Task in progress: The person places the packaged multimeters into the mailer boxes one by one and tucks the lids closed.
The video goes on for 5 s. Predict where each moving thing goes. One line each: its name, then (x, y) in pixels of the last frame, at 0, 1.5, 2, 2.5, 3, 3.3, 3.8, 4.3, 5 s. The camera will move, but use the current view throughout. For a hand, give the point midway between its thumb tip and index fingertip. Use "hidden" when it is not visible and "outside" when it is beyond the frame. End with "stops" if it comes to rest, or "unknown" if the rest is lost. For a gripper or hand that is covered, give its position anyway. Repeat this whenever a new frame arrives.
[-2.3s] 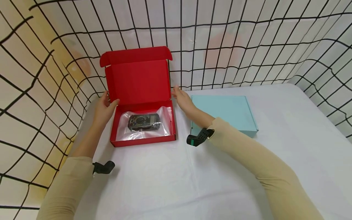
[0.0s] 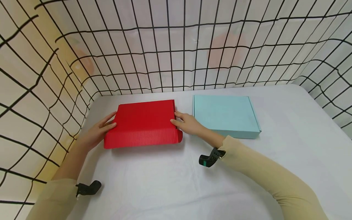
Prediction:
left hand: (119, 118) (117, 141) (116, 142) (116, 142) (117, 147) (118, 134) (120, 131) stops
right hand: (175, 116) (180, 134) (180, 134) (180, 134) (180, 138) (174, 133) stops

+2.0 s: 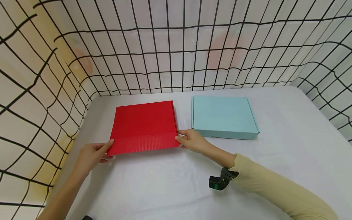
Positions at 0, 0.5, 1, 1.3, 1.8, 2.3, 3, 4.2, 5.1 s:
left hand: (115, 142) (115, 143) (116, 147) (116, 135) (119, 131) stops
right hand: (179, 135) (179, 135) (179, 138) (173, 133) (172, 134) (173, 134) (173, 135) (173, 134) (171, 119)

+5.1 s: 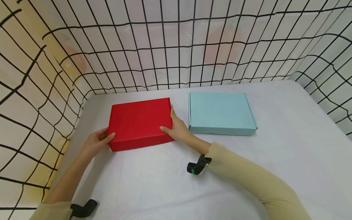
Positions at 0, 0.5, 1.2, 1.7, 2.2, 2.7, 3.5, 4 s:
left hand: (115, 130) (118, 135) (117, 139) stops

